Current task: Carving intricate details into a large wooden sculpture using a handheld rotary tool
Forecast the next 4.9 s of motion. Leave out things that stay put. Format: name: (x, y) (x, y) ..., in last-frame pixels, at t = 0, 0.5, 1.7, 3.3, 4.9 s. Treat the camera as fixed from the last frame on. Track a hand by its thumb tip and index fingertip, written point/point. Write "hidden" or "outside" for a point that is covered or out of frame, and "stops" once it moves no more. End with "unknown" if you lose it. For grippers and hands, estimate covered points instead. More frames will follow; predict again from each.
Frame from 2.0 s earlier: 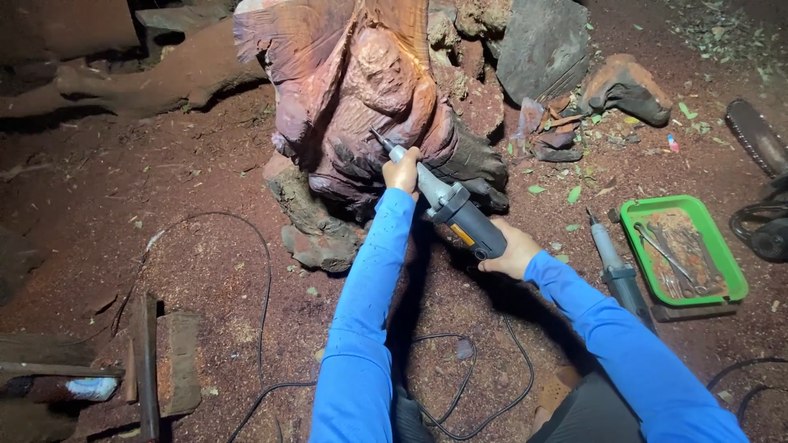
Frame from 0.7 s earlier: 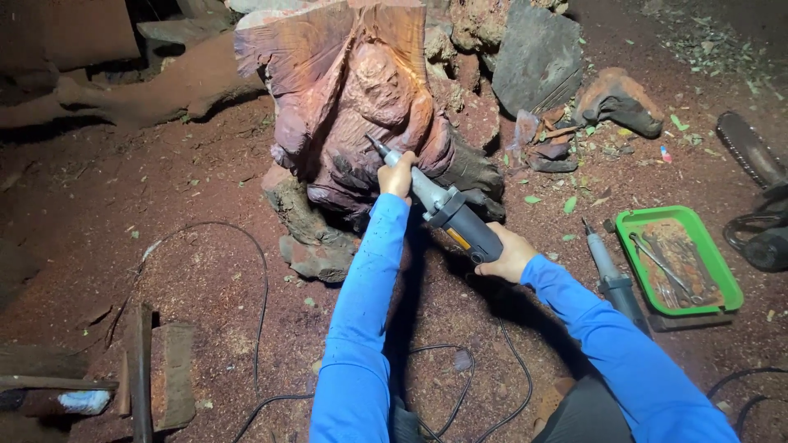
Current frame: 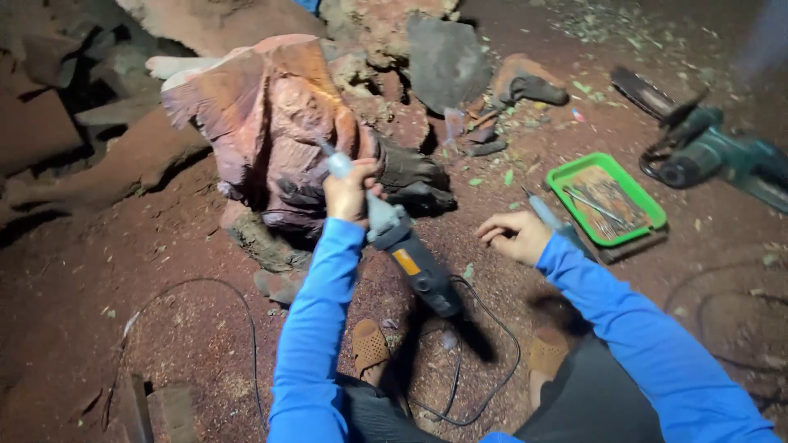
gray and black rotary grinder with orange label: (394, 236) (362, 267) (398, 257) (403, 210) (362, 240)
left hand: (377, 167)/(374, 162) (325, 203)/(322, 201) (378, 207)/(374, 210) (370, 165)/(365, 172) (328, 196)/(327, 195)
right hand: (490, 245)/(474, 233) (420, 348)/(394, 276) (434, 310)/(420, 287) (435, 257)/(424, 200) unknown

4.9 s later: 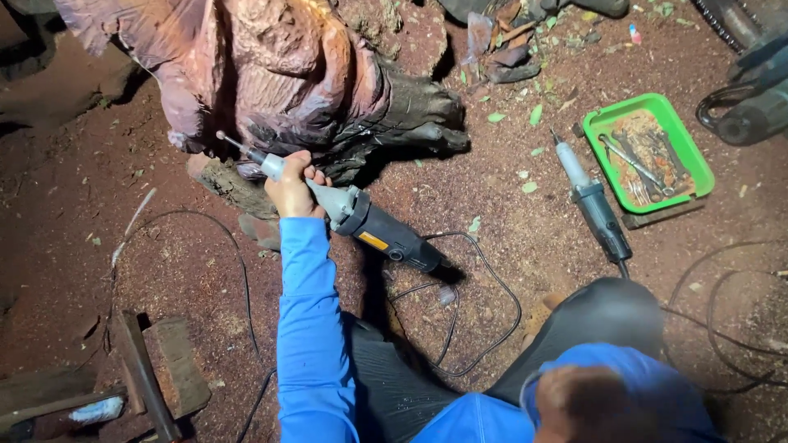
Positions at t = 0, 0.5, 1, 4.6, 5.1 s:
gray and black rotary grinder with orange label: (351, 213) (340, 214) (311, 231) (284, 262) (286, 259)
left hand: (308, 156)/(307, 154) (291, 160)/(289, 163) (258, 181)/(245, 185) (223, 224)/(219, 222) (228, 220)/(224, 218)

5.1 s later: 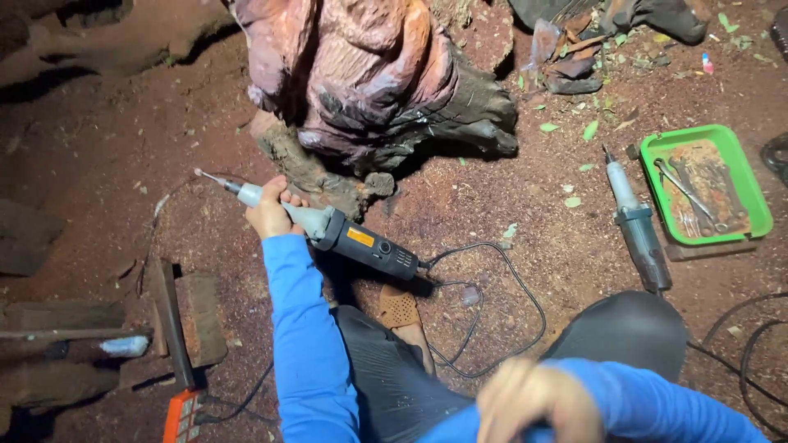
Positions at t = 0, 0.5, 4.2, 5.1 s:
gray and black rotary grinder with orange label: (332, 230) (335, 229) (368, 216) (436, 193)
left hand: (286, 183)/(283, 180) (291, 182)/(288, 180) (329, 157)/(328, 156) (421, 116)/(418, 116)
right hand: outside (457, 402)/(464, 405) outside (471, 268)/(459, 210)

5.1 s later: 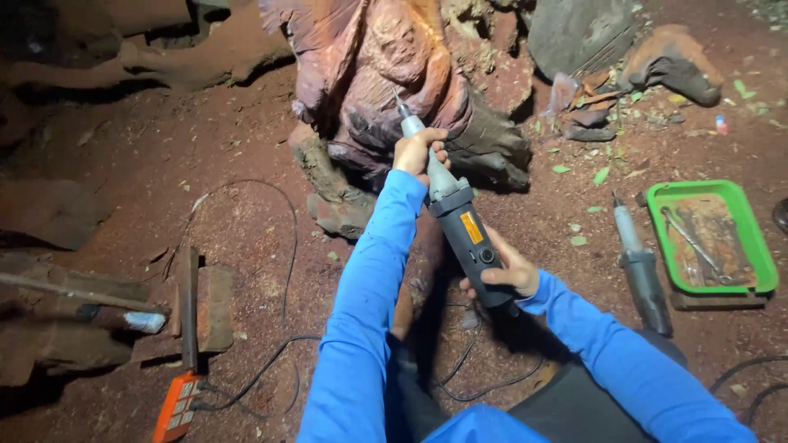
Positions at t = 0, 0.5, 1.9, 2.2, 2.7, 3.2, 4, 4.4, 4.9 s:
gray and black rotary grinder with orange label: (452, 204) (461, 182) (496, 199) (499, 201) (514, 185) (507, 166) (515, 166) (514, 162) (512, 169)
left hand: (446, 135)/(443, 135) (462, 116)/(461, 101) (509, 121)/(507, 121) (514, 114)/(509, 123) (508, 112)/(496, 113) (509, 99)/(491, 106) (510, 99)/(494, 103) (509, 91)/(492, 98) (507, 103)/(496, 108)
right hand: (478, 275)/(472, 222) (550, 289)/(503, 281) (507, 284)/(488, 260) (499, 274)/(503, 240) (520, 249)/(528, 221) (511, 231)/(518, 213) (523, 232)/(530, 212) (522, 229)/(529, 210) (518, 234)/(525, 213)

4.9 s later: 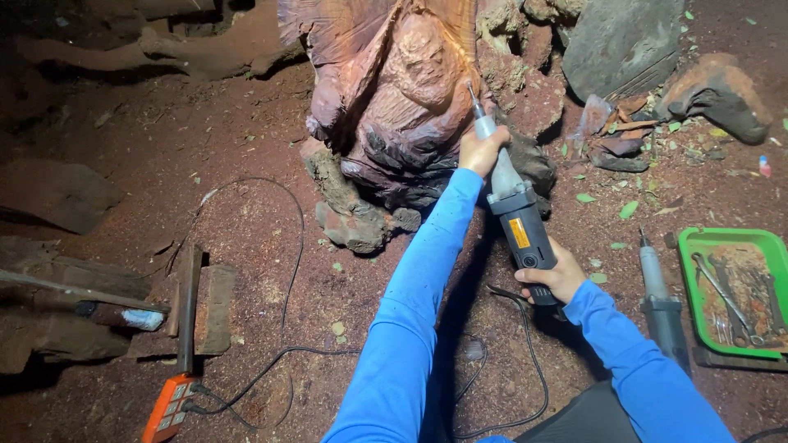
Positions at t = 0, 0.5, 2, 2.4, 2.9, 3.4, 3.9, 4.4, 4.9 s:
gray and black rotary grinder with orange label: (513, 203) (513, 206) (509, 208) (503, 206) (516, 208) (517, 208) (529, 225) (515, 210) (510, 212)
left hand: (515, 131)/(504, 134) (510, 142)/(506, 132) (502, 146)/(498, 127) (493, 146)/(494, 128) (505, 145)/(500, 127) (509, 144)/(502, 129) (550, 155)/(531, 155) (518, 146)/(508, 147) (513, 149)/(505, 139)
right hand: (512, 277)/(522, 254) (515, 279)/(525, 255) (521, 274)/(532, 248) (517, 273)/(529, 244) (525, 275)/(535, 245) (526, 276)/(538, 247) (511, 295)/(528, 277) (512, 283)/(523, 259) (508, 283)/(520, 262)

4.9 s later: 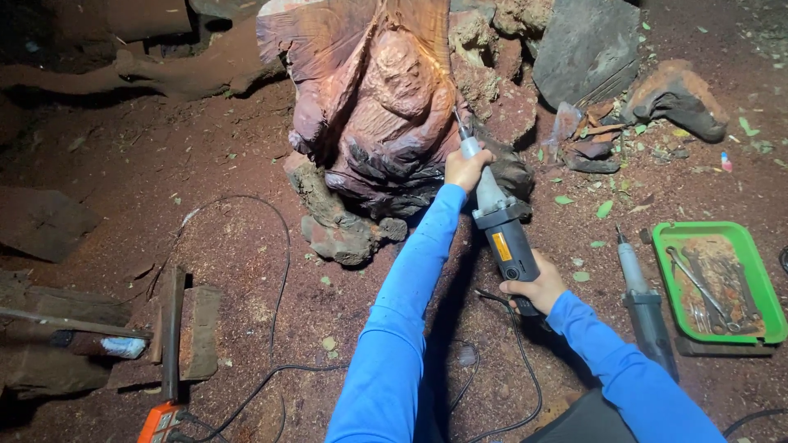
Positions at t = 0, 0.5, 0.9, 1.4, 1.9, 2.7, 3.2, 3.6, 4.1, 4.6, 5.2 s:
gray and black rotary grinder with orange label: (496, 217) (493, 219) (493, 217) (496, 212) (493, 208) (491, 204) (485, 206) stops
left hand: (495, 156)/(486, 147) (491, 159)/(483, 145) (486, 157)/(481, 143) (483, 152)/(478, 141) (478, 146)/(475, 140) (472, 148)/(473, 144) (459, 154)/(454, 156) (454, 154)/(442, 159) stops
right hand: (499, 287)/(510, 266) (506, 284)/(517, 260) (500, 283)/(516, 251) (505, 278)/(519, 242) (505, 274)/(519, 237) (506, 268)/(518, 229) (506, 266)/(516, 227) (494, 266)/(504, 227) (492, 267)/(500, 228) (490, 267)/(499, 229) (497, 269)/(505, 231)

